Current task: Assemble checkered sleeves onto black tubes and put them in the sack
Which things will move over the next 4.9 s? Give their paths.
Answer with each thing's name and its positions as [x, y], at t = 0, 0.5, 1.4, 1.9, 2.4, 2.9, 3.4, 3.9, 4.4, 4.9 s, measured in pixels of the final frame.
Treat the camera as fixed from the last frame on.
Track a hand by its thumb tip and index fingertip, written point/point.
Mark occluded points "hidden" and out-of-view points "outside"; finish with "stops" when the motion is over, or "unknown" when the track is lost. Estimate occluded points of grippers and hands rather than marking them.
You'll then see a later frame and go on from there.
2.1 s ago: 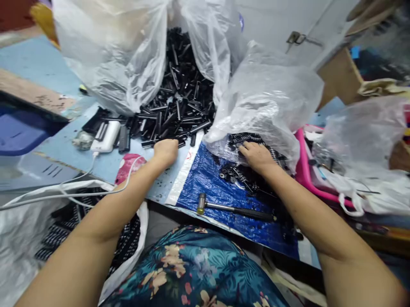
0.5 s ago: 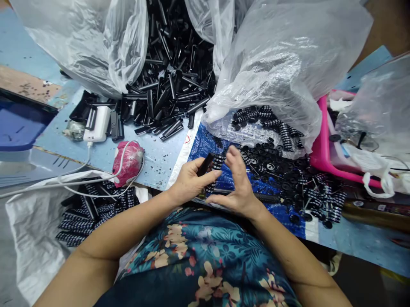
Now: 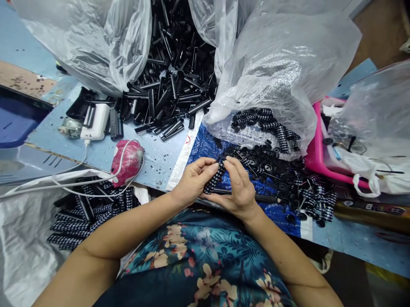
small yellow-faced hammer: [225, 192] [225, 192] [204, 188] [190, 182] [210, 186] [224, 182] stops
black plastic tube: [212, 173] [197, 162] [195, 162] [188, 159] hidden hidden hidden hidden hidden hidden
checkered sleeve: [215, 177] [194, 164] hidden hidden hidden hidden hidden hidden hidden hidden
black plastic tube: hidden hidden hidden hidden hidden [176, 126] [172, 155] [202, 160] [210, 165] [213, 174]
checkered sleeve: hidden hidden hidden hidden hidden hidden [275, 140] [243, 170] [220, 169] [216, 177]
left hand: [221, 165]/[218, 166] [206, 166]/[203, 162] [194, 168]/[190, 164] [192, 167]/[185, 162] [122, 235]/[127, 219] [176, 132]/[175, 138] [179, 143]/[172, 150] [211, 157]/[209, 161] [228, 174]/[219, 174] [219, 163]/[218, 173]
right hand: [205, 194]/[229, 165] [219, 198]/[223, 176] [205, 192]/[204, 188] [198, 184]/[197, 181] [215, 186]/[216, 182] [261, 165]/[256, 163] [273, 148]/[279, 140] [255, 152]/[236, 156] [216, 184]/[234, 147] [206, 198]/[228, 168]

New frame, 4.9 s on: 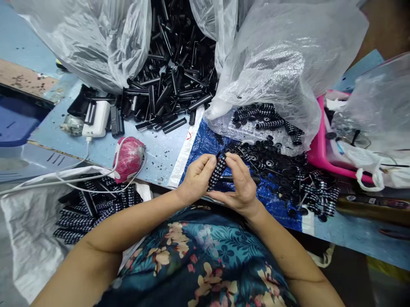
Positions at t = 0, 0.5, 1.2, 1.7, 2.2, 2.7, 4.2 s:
small yellow-faced hammer: [227, 179] [227, 179] [222, 168] [217, 186] [224, 181] [227, 180] hidden
black plastic tube: [214, 169] [202, 158] [191, 157] [181, 160] hidden hidden hidden
checkered sleeve: [217, 172] [198, 161] hidden hidden hidden hidden hidden
black plastic tube: hidden hidden hidden hidden [178, 124] [174, 146] [210, 158]
left hand: [220, 158]/[219, 168] [209, 164]/[208, 161] [195, 167]/[189, 163] [179, 170]/[176, 166] [172, 135]/[176, 134] [175, 149]/[176, 145] [229, 166]/[220, 168]
right hand: [207, 193]/[229, 162] [210, 189]/[222, 160] [226, 174]/[222, 169] [221, 189]/[217, 183] [225, 177]/[225, 173] [271, 127]/[265, 126] [216, 175]/[234, 138]

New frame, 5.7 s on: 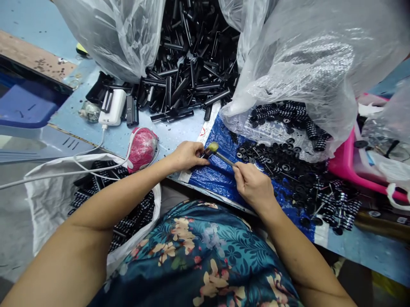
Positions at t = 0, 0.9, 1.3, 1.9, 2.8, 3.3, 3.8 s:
small yellow-faced hammer: [234, 166] [236, 184] [243, 184] stops
black plastic tube: hidden hidden hidden [195, 138] [229, 157] [228, 158] [230, 168]
checkered sleeve: hidden hidden hidden [312, 135] [256, 165] [237, 165] [233, 172]
left hand: [210, 163]/[203, 159] [183, 140]/[183, 137] [187, 122]/[183, 122] [202, 137]/[198, 134] [248, 167]/[238, 163] [236, 155]/[231, 166] [242, 163]/[239, 160]
right hand: [237, 172]/[233, 167] [235, 181]/[236, 176] [306, 133]/[315, 131] [309, 143]/[320, 138] [275, 152]/[252, 151] [224, 186]/[256, 151] [220, 187]/[251, 160]

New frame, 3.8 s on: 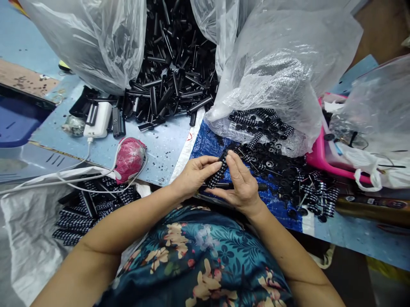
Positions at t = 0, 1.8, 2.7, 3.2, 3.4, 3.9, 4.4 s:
small yellow-faced hammer: [225, 186] [218, 181] [232, 183] stops
white woven sack: [70, 223] [70, 223] [55, 256] [47, 252] [64, 252] [78, 238] [73, 282]
left hand: [224, 164]/[222, 162] [131, 222]/[134, 215] unknown
right hand: [208, 189]/[230, 160] [205, 191]/[200, 185] [126, 208]/[133, 214] [122, 211]/[136, 218] [127, 220]/[145, 219] [134, 201]/[139, 205] [142, 232]/[153, 232]

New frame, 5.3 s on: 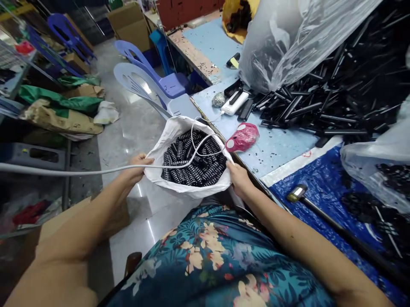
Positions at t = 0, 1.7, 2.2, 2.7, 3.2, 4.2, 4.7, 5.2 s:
small yellow-faced hammer: [343, 232] [343, 232] [343, 232] hidden hidden [395, 218] [337, 202] [358, 218]
white woven sack: [191, 158] [241, 146] stops
black plastic tube: hidden [325, 107] [352, 175] [381, 198] [386, 186] [310, 173] [306, 172] hidden
checkered sleeve: hidden hidden outside [408, 204] [390, 204] hidden hidden [248, 148]
right hand: [224, 162]/[224, 169] outside/[407, 205] outside/[397, 208] outside/[397, 187] [349, 210]/outside [375, 227]/[365, 213] [325, 211]/[318, 205] [332, 222]/[336, 219]

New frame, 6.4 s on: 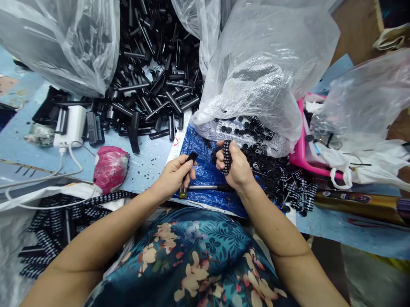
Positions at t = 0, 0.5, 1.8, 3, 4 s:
small yellow-faced hammer: [216, 188] [216, 188] [223, 181] [219, 187] [217, 188]
white woven sack: [64, 239] [64, 239] [64, 239] [64, 239] [36, 283]
black plastic tube: [189, 162] [207, 163] [184, 164] hidden hidden
checkered sleeve: [227, 158] [218, 157] hidden hidden hidden
left hand: [196, 160]/[196, 165] [221, 169]/[215, 166] [187, 169]/[185, 167] [121, 218]/[115, 222] [131, 210]/[135, 212]
right hand: [234, 141]/[220, 146] [225, 156]/[215, 144] [223, 187]/[219, 181] [216, 190]/[218, 182] [214, 190]/[217, 183]

